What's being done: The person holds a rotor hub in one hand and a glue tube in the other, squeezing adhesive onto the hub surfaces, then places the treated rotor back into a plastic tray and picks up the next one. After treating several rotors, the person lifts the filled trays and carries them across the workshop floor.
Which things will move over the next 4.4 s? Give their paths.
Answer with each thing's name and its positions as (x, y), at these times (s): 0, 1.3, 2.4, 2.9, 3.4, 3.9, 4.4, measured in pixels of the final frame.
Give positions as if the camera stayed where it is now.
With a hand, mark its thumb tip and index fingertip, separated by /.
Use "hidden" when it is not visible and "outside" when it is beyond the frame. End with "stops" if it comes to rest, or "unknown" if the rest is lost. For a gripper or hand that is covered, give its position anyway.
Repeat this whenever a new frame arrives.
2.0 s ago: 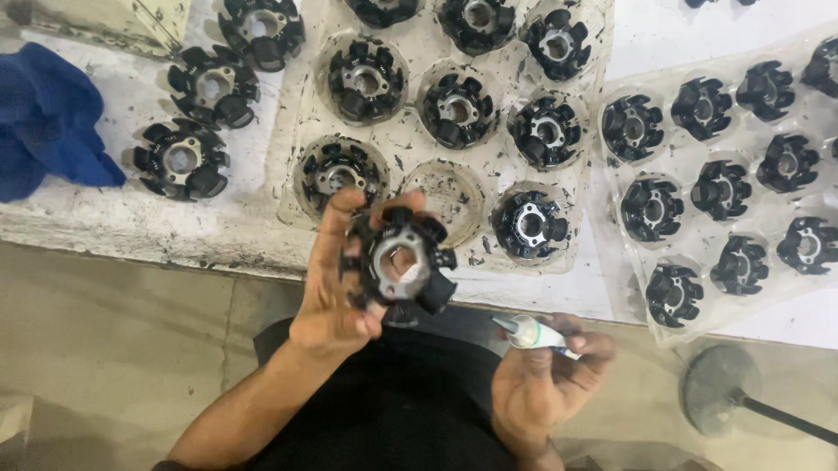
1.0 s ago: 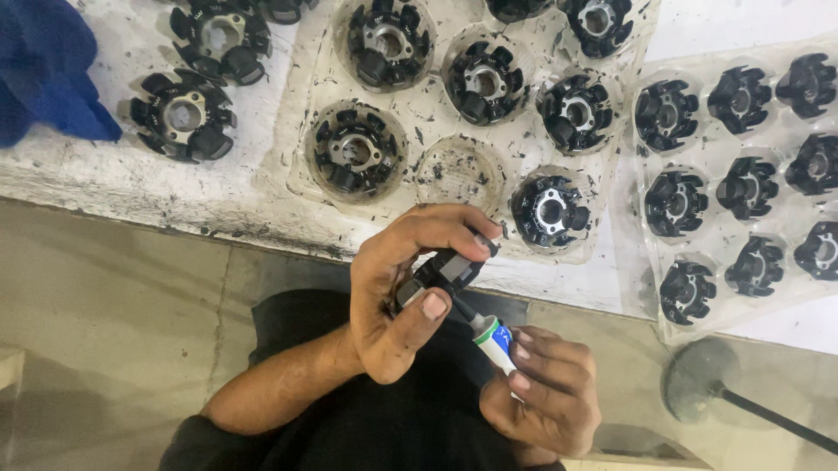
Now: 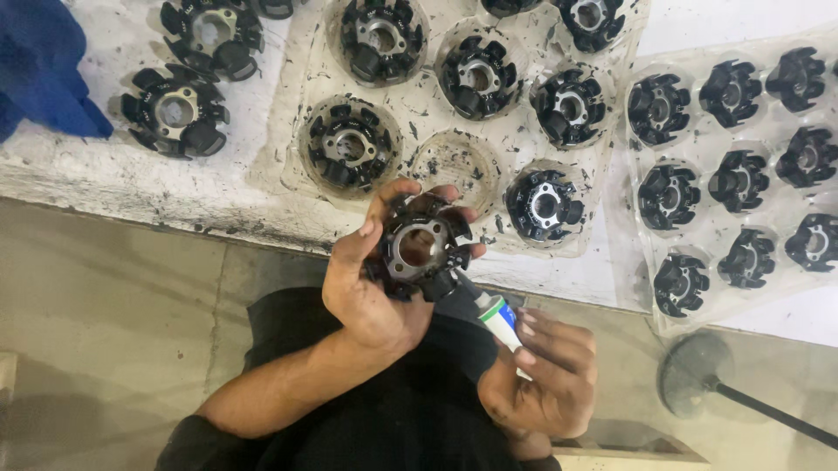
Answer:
white glue tube: (500, 322) (526, 326) (627, 334) (545, 351) (507, 356) (504, 351) (509, 348)
black rotor hub: (418, 246) (420, 217) (458, 172) stops
black rotor hub: (545, 204) (545, 204) (554, 284) (470, 261) (462, 292) (461, 279) (457, 267)
left hand: (366, 224)/(417, 188) (376, 174)/(429, 158) (545, 327)/(528, 287) (432, 298)/(476, 206) (471, 321)/(489, 271) (468, 299)/(488, 259) (434, 268)/(465, 238)
right hand: (505, 332)/(528, 353) (533, 328)/(564, 353) (636, 349)/(668, 339) (543, 356)/(579, 375) (519, 360)/(544, 385) (517, 361)/(531, 375) (518, 361)/(540, 374)

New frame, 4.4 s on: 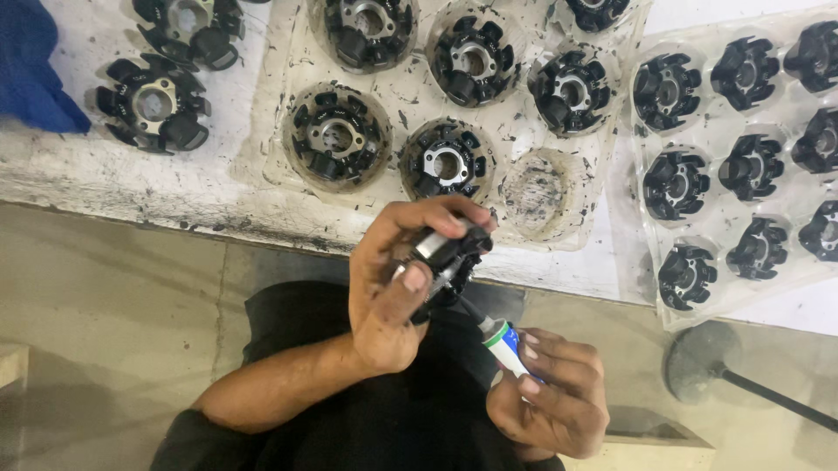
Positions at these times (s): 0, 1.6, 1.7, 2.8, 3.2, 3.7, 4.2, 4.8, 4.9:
white glue tube: (504, 345) (579, 348) (579, 348) (568, 308) (525, 316) (487, 334) stops
black rotor hub: (441, 266) (526, 174) (541, 162) (540, 196) stops
black rotor hub: hidden hidden hidden outside (394, 205) (414, 267) (424, 275) (423, 269) (416, 271)
left hand: (419, 266)/(453, 233) (528, 113)/(530, 112) (550, 121)/(545, 120) outside (331, 249)/(393, 140) (410, 294)/(442, 238) (430, 291)/(457, 246) (407, 271)/(440, 235) (377, 248)/(426, 219)
right hand: (514, 359)/(536, 373) (588, 351)/(621, 384) (591, 356)/(622, 387) (575, 319)/(600, 328) (517, 322)/(557, 331) (506, 341)/(523, 364) (504, 355)/(518, 369) stops

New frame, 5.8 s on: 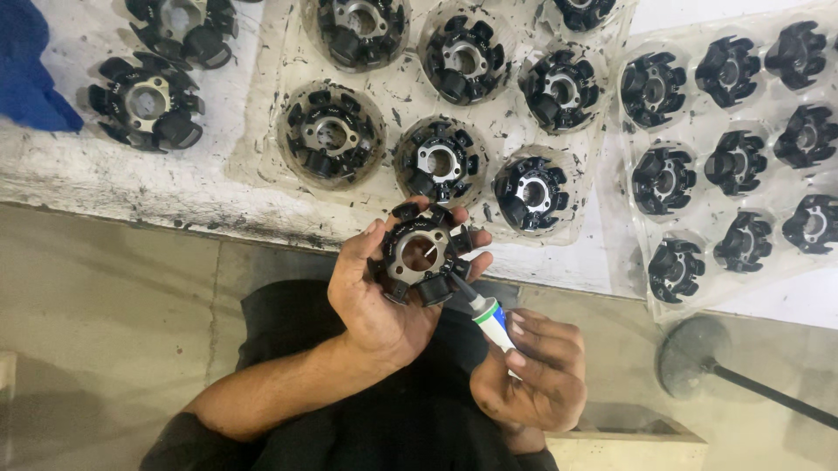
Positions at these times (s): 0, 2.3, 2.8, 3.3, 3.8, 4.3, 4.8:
white glue tube: (492, 322) (464, 255) (517, 255) (477, 282) (469, 317) stops
black rotor hub: (420, 253) hidden outside stops
black rotor hub: hidden hidden (437, 259) (377, 222) (393, 262) (406, 260) (411, 249)
right hand: (495, 325)/(526, 354) (461, 263)/(482, 277) (520, 276)/(545, 269) (473, 299)/(509, 298) (487, 320)/(499, 341) (486, 335)/(489, 350) (492, 327)/(494, 345)

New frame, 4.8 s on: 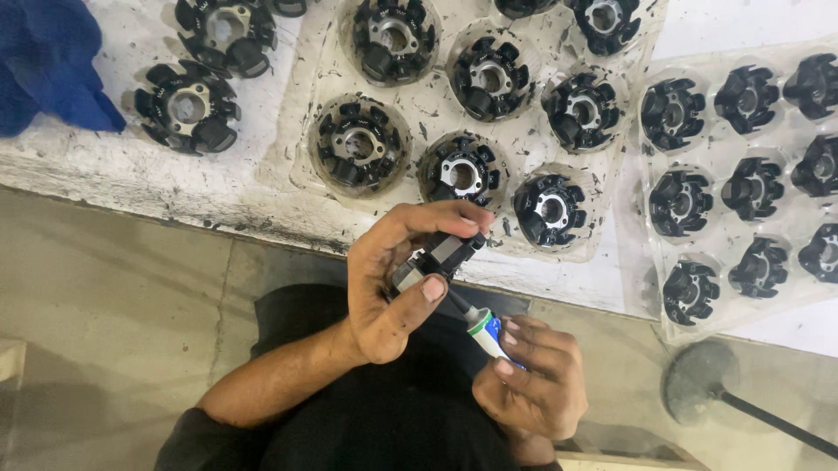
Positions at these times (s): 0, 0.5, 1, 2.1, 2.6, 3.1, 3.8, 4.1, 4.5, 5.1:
white glue tube: (486, 332) (504, 328) (497, 326) (520, 294) (475, 272) (467, 272) (519, 283) (520, 303) (484, 320) (481, 329)
black rotor hub: (436, 262) (423, 251) (430, 258) (430, 124) hidden hidden hidden hidden hidden hidden
black rotor hub: (526, 4) (526, 4) (526, 4) (526, 4) (526, 4) (526, 4) (503, 152) (423, 208) (397, 209) (436, 254)
left hand: (437, 279)/(458, 233) (378, 231)/(423, 197) (389, 234)/(436, 208) (377, 77)/(434, 80) unknown
right hand: (507, 342)/(508, 360) (511, 333)/(528, 356) (505, 337)/(513, 358) (521, 300)/(544, 317) (480, 286)/(489, 295) (467, 286)/(479, 292) (518, 291)/(546, 302) (516, 319)/(549, 323) (476, 330)/(511, 338) (484, 336)/(513, 352)

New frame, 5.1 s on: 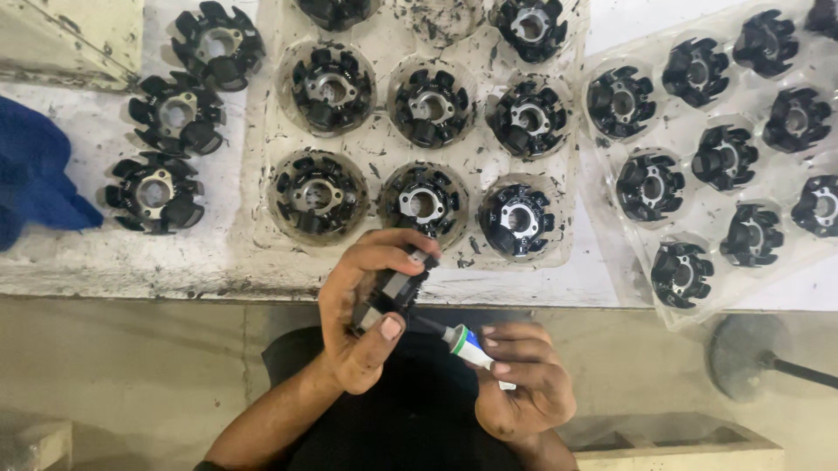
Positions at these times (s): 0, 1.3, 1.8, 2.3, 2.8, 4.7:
white glue tube: (470, 348) (476, 353) (488, 357) (488, 354) (482, 351) (455, 300)
black rotor hub: (395, 289) (403, 290) (405, 295) (407, 295) (405, 293) (445, 18)
left hand: (396, 319)/(411, 262) (373, 294)/(407, 262) (353, 283)/(405, 242) (361, 283)/(408, 245) (358, 277)/(408, 247) outside
right hand: (475, 354)/(504, 366) (490, 368)/(498, 377) (492, 361)/(522, 385) (492, 364)/(507, 384) (484, 374)/(505, 378) (454, 312)/(472, 319)

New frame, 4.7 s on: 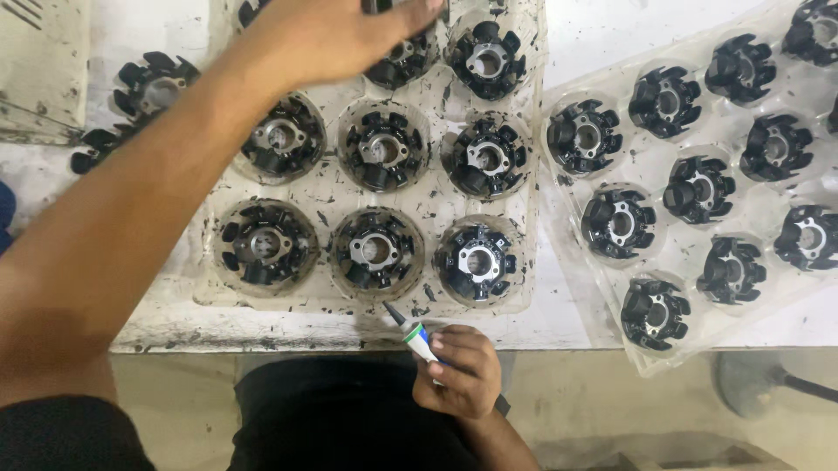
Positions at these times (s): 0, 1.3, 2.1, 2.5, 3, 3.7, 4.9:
white glue tube: (420, 341) (446, 375) (435, 420) (435, 418) (445, 417) (444, 408) (437, 335)
black rotor hub: (399, 7) (320, 341) (336, 392) (337, 377) (328, 373) (346, 354) (339, 180)
left hand: (432, 19)/(401, 8) (249, 335)/(321, 279) (336, 421)/(360, 362) (342, 392)/(365, 346) (280, 369)/(330, 321) (292, 338)/(344, 296) (285, 146)/(339, 135)
right hand: (421, 353)/(435, 364) (437, 392)/(480, 385) (457, 430)/(457, 450) (456, 428)/(457, 444) (457, 420)/(475, 449) (450, 405)/(465, 441) (435, 341)/(461, 357)

